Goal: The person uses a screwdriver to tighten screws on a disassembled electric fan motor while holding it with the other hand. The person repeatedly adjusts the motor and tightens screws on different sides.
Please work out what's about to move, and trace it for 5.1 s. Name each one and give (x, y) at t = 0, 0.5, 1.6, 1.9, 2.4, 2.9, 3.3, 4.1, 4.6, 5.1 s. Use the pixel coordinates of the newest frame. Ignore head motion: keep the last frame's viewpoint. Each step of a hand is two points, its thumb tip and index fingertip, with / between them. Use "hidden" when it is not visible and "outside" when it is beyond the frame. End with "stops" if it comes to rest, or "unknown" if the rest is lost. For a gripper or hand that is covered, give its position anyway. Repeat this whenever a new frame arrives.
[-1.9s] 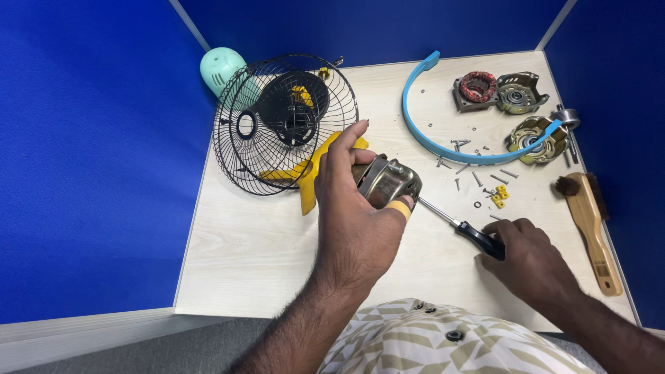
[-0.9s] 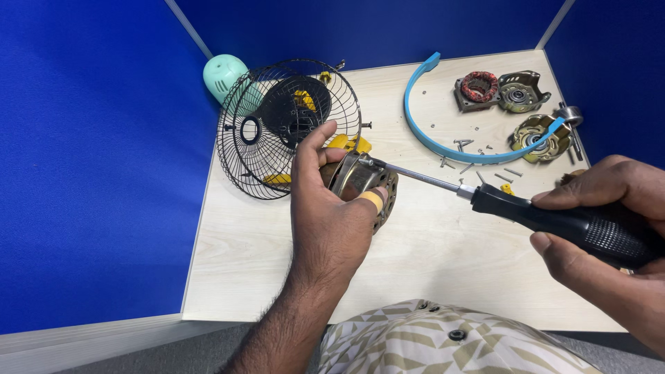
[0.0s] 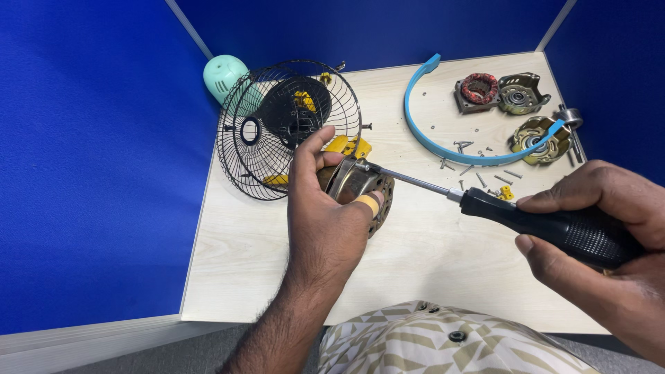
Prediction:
metal fan motor: (359, 189) (358, 190) (348, 186) (347, 186) (345, 185) (344, 184) (348, 180) (361, 154) (355, 154) (345, 149)
black-handled screwdriver: (490, 207) (490, 206) (477, 208) (475, 205) (471, 209) (470, 210) (475, 207) (482, 198) (493, 192) (494, 195)
left hand: (379, 198)/(335, 126) (378, 200)/(333, 131) (372, 197)/(329, 129) (368, 199)/(332, 132) (367, 195)/(326, 133) (362, 201)/(326, 127) (360, 203)/(333, 127) (370, 197)/(334, 62) (368, 185)/(330, 53) (365, 177)/(311, 61)
right hand: (523, 243)/(533, 217) (525, 244)/(532, 217) (509, 246)/(527, 216) (513, 243)/(523, 216) (509, 240)/(521, 238) (509, 227)/(519, 233) (508, 248)/(527, 209) (496, 239)/(522, 206) (512, 231)/(545, 199) (513, 232)/(538, 214)

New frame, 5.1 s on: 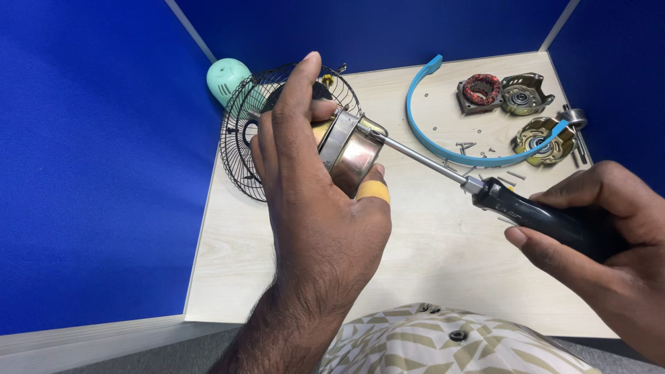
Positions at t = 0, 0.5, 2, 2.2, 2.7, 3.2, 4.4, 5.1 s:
metal fan motor: (348, 151) (342, 144) (387, 167) (389, 167) (392, 155) (387, 157) (389, 155) (404, 134)
black-handled screwdriver: (497, 197) (476, 206) (455, 150) (456, 148) (463, 128) (462, 128) (466, 126) (471, 123)
left hand: (368, 178)/(315, 64) (358, 176)/(313, 51) (381, 115)/(399, 99) (389, 114)/(399, 110) (394, 98)/(402, 90) (384, 112)/(391, 99) (386, 119)/(393, 86) (438, 193)/(402, 68)
right hand: (516, 235)/(541, 216) (508, 237)/(511, 229) (433, 141)/(412, 156) (436, 138)/(422, 160) (445, 127)/(428, 138) (437, 134)/(421, 148) (439, 131)/(426, 144) (445, 122)/(433, 133)

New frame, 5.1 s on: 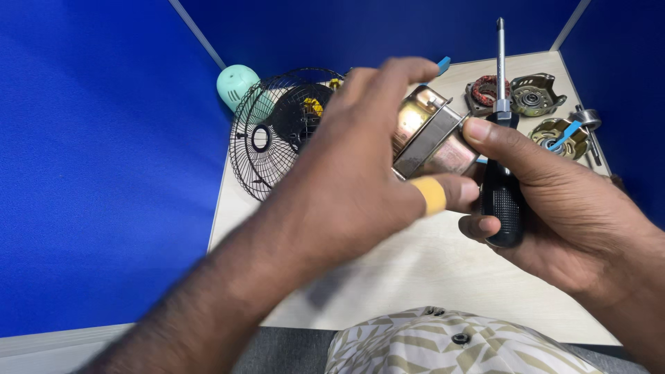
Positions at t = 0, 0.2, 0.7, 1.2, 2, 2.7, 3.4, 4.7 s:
metal fan motor: (432, 138) (435, 146) (430, 178) (363, 191) (372, 197) (369, 198) (368, 199) (347, 206)
black-handled screwdriver: (502, 127) (507, 127) (494, 162) (501, 210) (494, 193) (491, 199) (492, 204) (456, 211)
left hand: (471, 199)/(433, 69) (475, 194)/(408, 80) (447, 208)/(410, 132) (381, 204)/(347, 146) (389, 205)/(354, 159) (389, 204)/(352, 161) (387, 208)/(354, 160) (366, 220)/(336, 173)
right hand: (475, 125)/(460, 138) (473, 128)/(469, 142) (466, 151)/(450, 180) (522, 242)/(516, 207) (506, 222)/(509, 190) (503, 226)/(506, 197) (508, 231)/(510, 207) (497, 264)/(497, 215)

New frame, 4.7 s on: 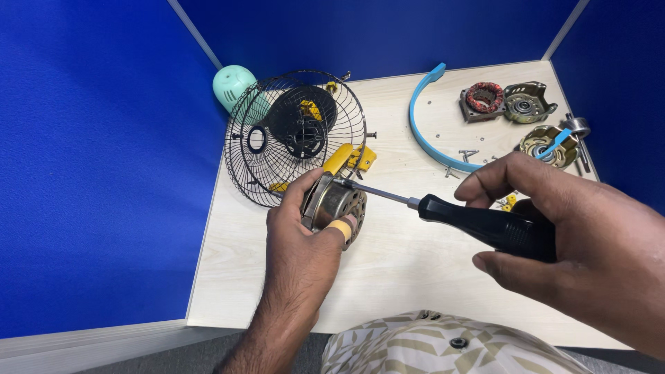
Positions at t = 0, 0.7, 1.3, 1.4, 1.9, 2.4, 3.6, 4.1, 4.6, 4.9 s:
metal fan motor: (334, 207) (325, 217) (314, 211) (313, 209) (313, 205) (328, 203) (341, 203) (336, 207) (332, 204) (330, 207)
black-handled screwdriver: (442, 211) (418, 206) (407, 199) (407, 199) (415, 194) (431, 224) (447, 215) (443, 217) (440, 215) (438, 216)
left hand: (353, 221)/(323, 173) (342, 224)/(309, 185) (330, 218)/(298, 180) (330, 216)/(296, 179) (332, 212)/(298, 167) (346, 216)/(314, 159) (358, 214)/(322, 164) (354, 219)/(318, 171) (352, 216)/(316, 172) (349, 217)/(312, 175)
right hand: (482, 263)/(482, 214) (440, 233)/(444, 197) (445, 227)/(452, 200) (451, 212)/(458, 208) (454, 219)/(456, 201) (453, 259)/(467, 239) (474, 247)/(486, 230) (462, 247)/(480, 224) (462, 241)/(476, 219) (456, 248)/(469, 207)

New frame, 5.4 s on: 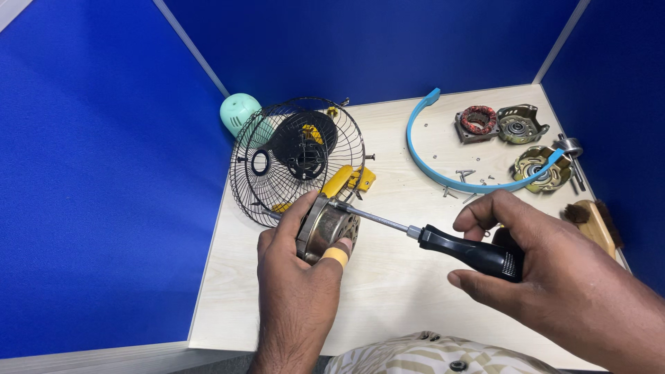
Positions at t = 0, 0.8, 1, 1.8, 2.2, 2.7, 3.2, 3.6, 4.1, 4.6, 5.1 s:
metal fan motor: (328, 229) (321, 208) (321, 210) (317, 219) (318, 219) (317, 226) (323, 221) stops
black-handled screwdriver: (433, 239) (434, 227) (430, 229) (425, 233) (428, 230) (427, 231) (433, 227) stops
left hand: (345, 241)/(310, 198) (334, 230)/(308, 172) (335, 229)/(306, 173) (334, 236)/(301, 185) (334, 236)/(302, 181) (333, 243)/(299, 193) (339, 241)/(306, 183) (346, 235)/(312, 182) stops
right hand: (460, 277)/(471, 242) (466, 250)/(475, 252) (459, 271)/(473, 247) (450, 268)/(468, 246) (456, 253)/(463, 244) (464, 253)/(471, 252) (467, 248)/(477, 243) (467, 257)/(480, 244) (477, 252)/(485, 243) (470, 250)/(476, 239) (466, 260)/(481, 235)

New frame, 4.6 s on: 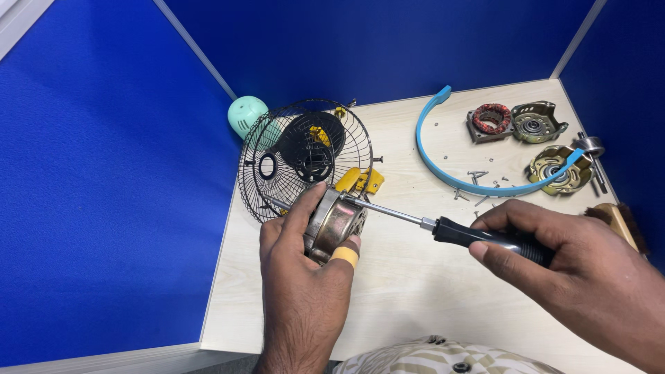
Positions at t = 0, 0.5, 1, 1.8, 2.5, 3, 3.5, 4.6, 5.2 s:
right hand: (484, 258)/(490, 247) (479, 269)/(495, 243) (479, 276)/(497, 248) (486, 260)/(494, 248) (478, 274)/(499, 244) stops

